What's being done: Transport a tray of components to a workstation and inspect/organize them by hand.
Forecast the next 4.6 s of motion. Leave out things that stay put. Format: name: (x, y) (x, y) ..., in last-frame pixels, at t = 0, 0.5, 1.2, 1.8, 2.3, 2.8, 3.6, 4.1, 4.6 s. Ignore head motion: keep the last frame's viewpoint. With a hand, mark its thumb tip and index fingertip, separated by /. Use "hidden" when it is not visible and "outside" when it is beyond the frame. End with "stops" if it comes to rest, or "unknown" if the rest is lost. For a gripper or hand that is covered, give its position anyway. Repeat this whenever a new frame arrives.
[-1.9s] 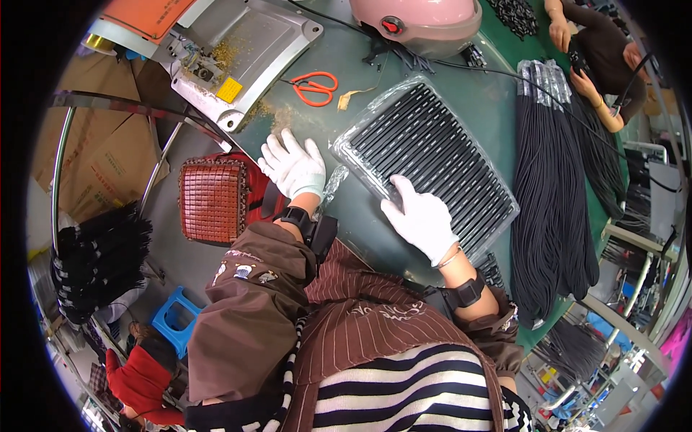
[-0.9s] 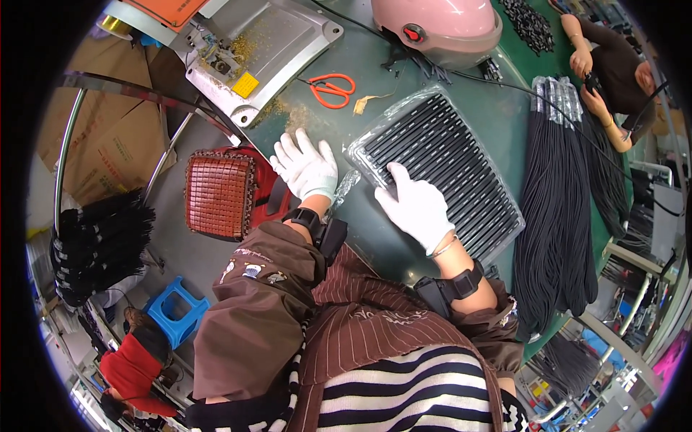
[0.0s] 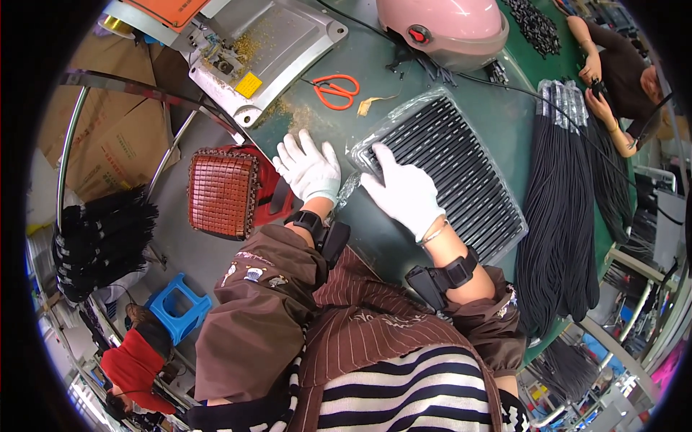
left hand: (326, 145)/(301, 131) (326, 144)/(302, 128) (313, 130)/(292, 118) (311, 134)/(291, 120) stops
right hand: (366, 179)/(381, 151) (378, 198)/(388, 168) (442, 300)/(454, 281) (449, 290)/(466, 270) (458, 281)/(476, 263) (469, 270)/(486, 254) (483, 253)/(500, 242) (495, 243)/(511, 234) (490, 240)/(511, 230)

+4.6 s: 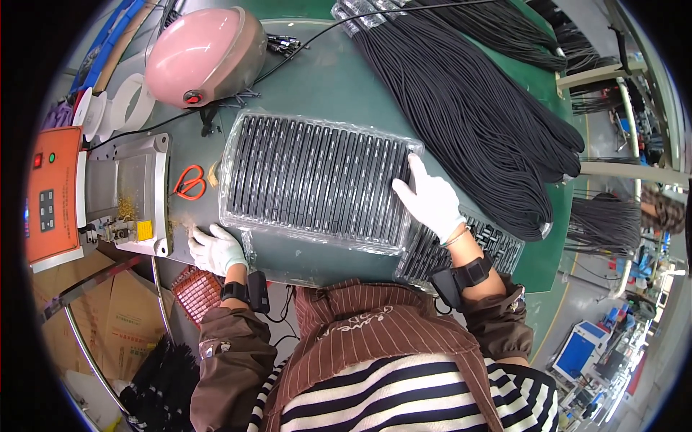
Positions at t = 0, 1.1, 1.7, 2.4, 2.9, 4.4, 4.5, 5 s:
right hand: (396, 183)/(415, 156) (419, 165)/(414, 146) (414, 179)/(407, 169) (409, 192)/(402, 172) (409, 189)/(401, 171) (407, 221)/(399, 203) (411, 219)/(405, 204) (410, 224)/(410, 216)

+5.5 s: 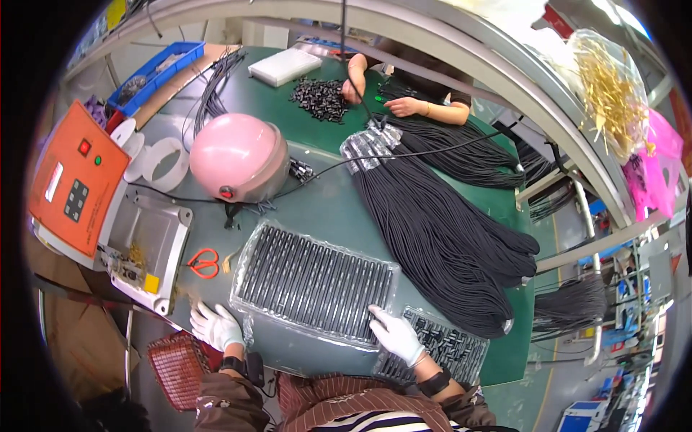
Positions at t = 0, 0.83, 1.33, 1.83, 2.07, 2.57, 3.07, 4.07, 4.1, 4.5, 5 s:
right hand: (372, 323)/(371, 307) (378, 324)/(377, 312) (378, 323)/(377, 314) (378, 323)/(376, 317) (377, 323)/(375, 317) (378, 323)/(375, 319) (377, 322)/(375, 317) (486, 373)/(486, 372) (484, 373)/(484, 372) (471, 366)/(469, 370) (469, 365)/(468, 369)

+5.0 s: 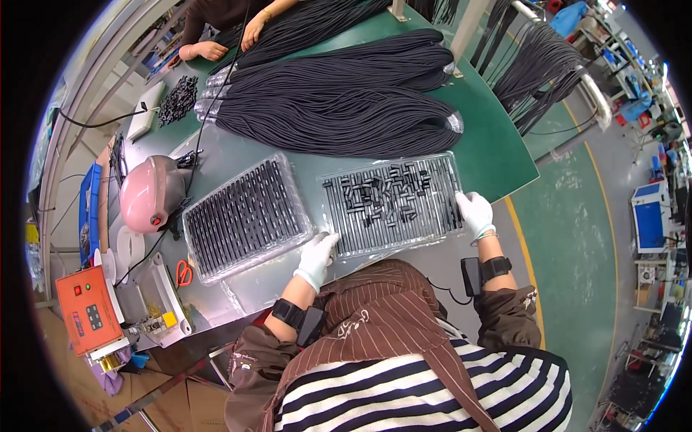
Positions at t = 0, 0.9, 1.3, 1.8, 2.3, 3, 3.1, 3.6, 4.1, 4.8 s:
clear plastic tray with loose black components: (394, 204) (403, 208) (404, 212) (414, 211) (345, 200) (243, 219) (240, 221) (233, 222) (238, 221) (252, 223)
left hand: (336, 235)/(334, 234) (347, 234)/(342, 234) (346, 240)/(341, 235) (349, 246)/(347, 235) (294, 256)/(294, 242) (216, 266)/(213, 260) (216, 264)/(214, 258) (213, 264)/(207, 260) stops
right hand: (457, 193)/(465, 199) (471, 200)/(477, 202) (475, 204)/(477, 205) (488, 205)/(490, 206) (455, 175)/(457, 170) (322, 189)/(330, 182) (327, 191)/(335, 184) (319, 193)/(328, 186) stops

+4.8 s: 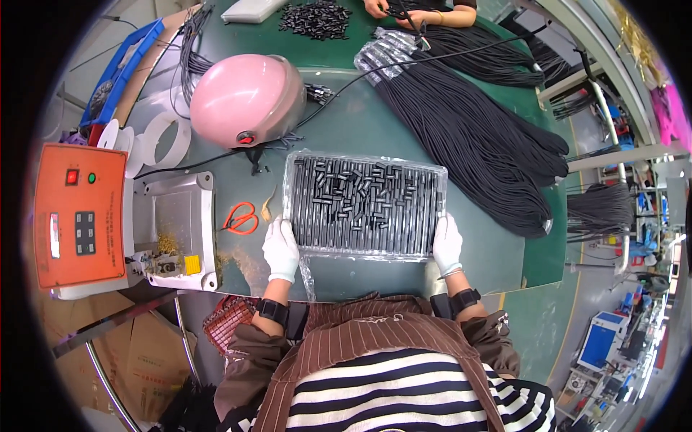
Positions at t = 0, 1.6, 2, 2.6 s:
left hand: (284, 222)/(279, 215) (418, 416)/(414, 412) (484, 367)/(481, 366) (473, 389)/(472, 383)
right hand: (443, 217)/(443, 213) (375, 266)/(373, 265) (344, 382)/(341, 381) (347, 412)/(341, 412)

